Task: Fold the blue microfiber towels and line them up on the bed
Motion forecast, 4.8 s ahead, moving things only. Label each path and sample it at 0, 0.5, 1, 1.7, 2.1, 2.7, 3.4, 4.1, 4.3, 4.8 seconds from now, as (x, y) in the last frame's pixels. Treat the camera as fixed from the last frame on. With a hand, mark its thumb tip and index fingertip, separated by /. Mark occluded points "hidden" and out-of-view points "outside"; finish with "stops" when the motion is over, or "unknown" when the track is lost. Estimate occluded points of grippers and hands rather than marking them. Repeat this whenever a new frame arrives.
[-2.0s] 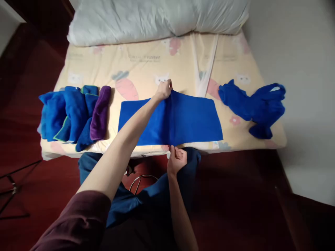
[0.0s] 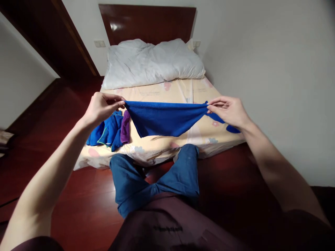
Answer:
blue microfiber towel: (164, 118) (165, 132) (163, 92) (159, 127) (159, 127) (160, 127) (159, 129) (160, 128) stops
left hand: (127, 103)/(125, 102) (134, 112)/(131, 110) (134, 86)/(135, 87) (144, 143)/(143, 143) (145, 142)/(142, 142) (144, 142)/(141, 143) (144, 118)/(143, 120) (146, 111)/(145, 112) stops
right hand: (205, 107)/(207, 105) (198, 110)/(203, 107) (189, 92)/(190, 91) (176, 141)/(176, 140) (174, 139)/(176, 138) (176, 140)/(180, 139) (170, 117)/(172, 119) (169, 110)/(171, 112) stops

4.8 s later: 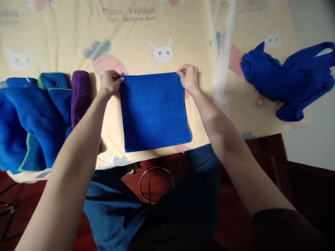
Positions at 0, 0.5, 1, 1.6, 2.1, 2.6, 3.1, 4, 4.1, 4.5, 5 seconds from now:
blue microfiber towel: (155, 112) (155, 114) (155, 114) (155, 114) (155, 114) (155, 114) (155, 114) (155, 119) (155, 120) (154, 122) (155, 118)
left hand: (124, 78)/(120, 78) (149, 94)/(144, 83) (154, 101)/(149, 87) (157, 126)/(154, 112) (141, 144)/(135, 129) (124, 165)/(125, 150) (132, 155)/(140, 145) (124, 149)/(126, 149) (123, 148)/(125, 150) (123, 146)/(125, 149) (123, 144)/(125, 144)
right hand: (175, 69)/(175, 74) (149, 94)/(148, 82) (155, 94)/(156, 80) (152, 125)/(153, 109) (171, 133)/(177, 118) (190, 149)/(189, 137) (186, 146)/(176, 139) (187, 139)/(187, 139) (188, 138)/(193, 143) (190, 136)/(191, 142) (188, 131)/(185, 132)

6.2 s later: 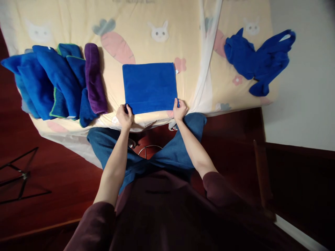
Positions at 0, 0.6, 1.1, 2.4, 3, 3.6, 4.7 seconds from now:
left hand: (127, 105)/(128, 109) (127, 106)/(127, 106) (131, 118)/(136, 111) (127, 111)/(130, 103) (123, 105)/(124, 106) (124, 105)/(125, 107) (125, 107)/(125, 104)
right hand: (177, 98)/(175, 101) (176, 98)/(175, 102) (178, 105)/(175, 98) (174, 105)/(170, 96) (174, 98)/(176, 104) (173, 98)/(173, 101) (176, 99)/(175, 96)

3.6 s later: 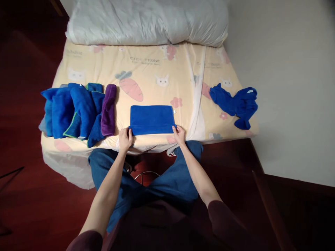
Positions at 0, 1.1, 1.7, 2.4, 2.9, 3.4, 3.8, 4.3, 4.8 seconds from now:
left hand: (131, 130)/(131, 131) (132, 131)/(132, 128) (137, 135)/(138, 126) (133, 133)/(135, 125) (131, 129)/(131, 130) (130, 129)/(130, 131) (130, 130)/(130, 127) stops

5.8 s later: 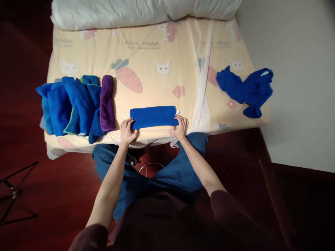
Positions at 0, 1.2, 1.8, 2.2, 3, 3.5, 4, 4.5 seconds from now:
left hand: (137, 129)/(136, 121) (131, 124)/(128, 121) (130, 124)/(128, 119) (131, 124)/(128, 119) (135, 119)/(136, 112) (144, 117)/(142, 109) (138, 121)/(137, 114) (137, 122)/(136, 114)
right hand: (175, 127)/(174, 118) (176, 119)/(176, 120) (176, 119)/(176, 119) (176, 119)/(177, 117) (168, 114)/(165, 111) (156, 117)/(157, 108) (166, 117)/(166, 110) (170, 118)/(168, 112)

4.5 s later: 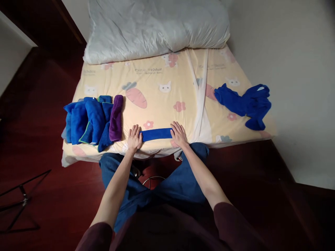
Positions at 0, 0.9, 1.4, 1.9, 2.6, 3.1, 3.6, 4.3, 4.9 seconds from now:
blue microfiber towel: (157, 134) (157, 134) (157, 134) (157, 134) (155, 134) (155, 132) (154, 128) (125, 116) (121, 118)
left hand: (141, 134)/(141, 126) (142, 134)/(141, 126) (141, 141)/(138, 131) (134, 157)/(134, 147) (138, 146)/(136, 139) (144, 129)/(143, 131) (144, 121)/(143, 122) (124, 109)/(123, 104) (120, 116)/(118, 113)
right hand: (172, 130)/(170, 124) (171, 130)/(170, 124) (173, 131)/(173, 123) (192, 146)/(189, 139) (163, 140)/(162, 129) (165, 136)/(161, 131) (163, 137)/(158, 123) (126, 132)/(129, 127) (119, 133)/(123, 127)

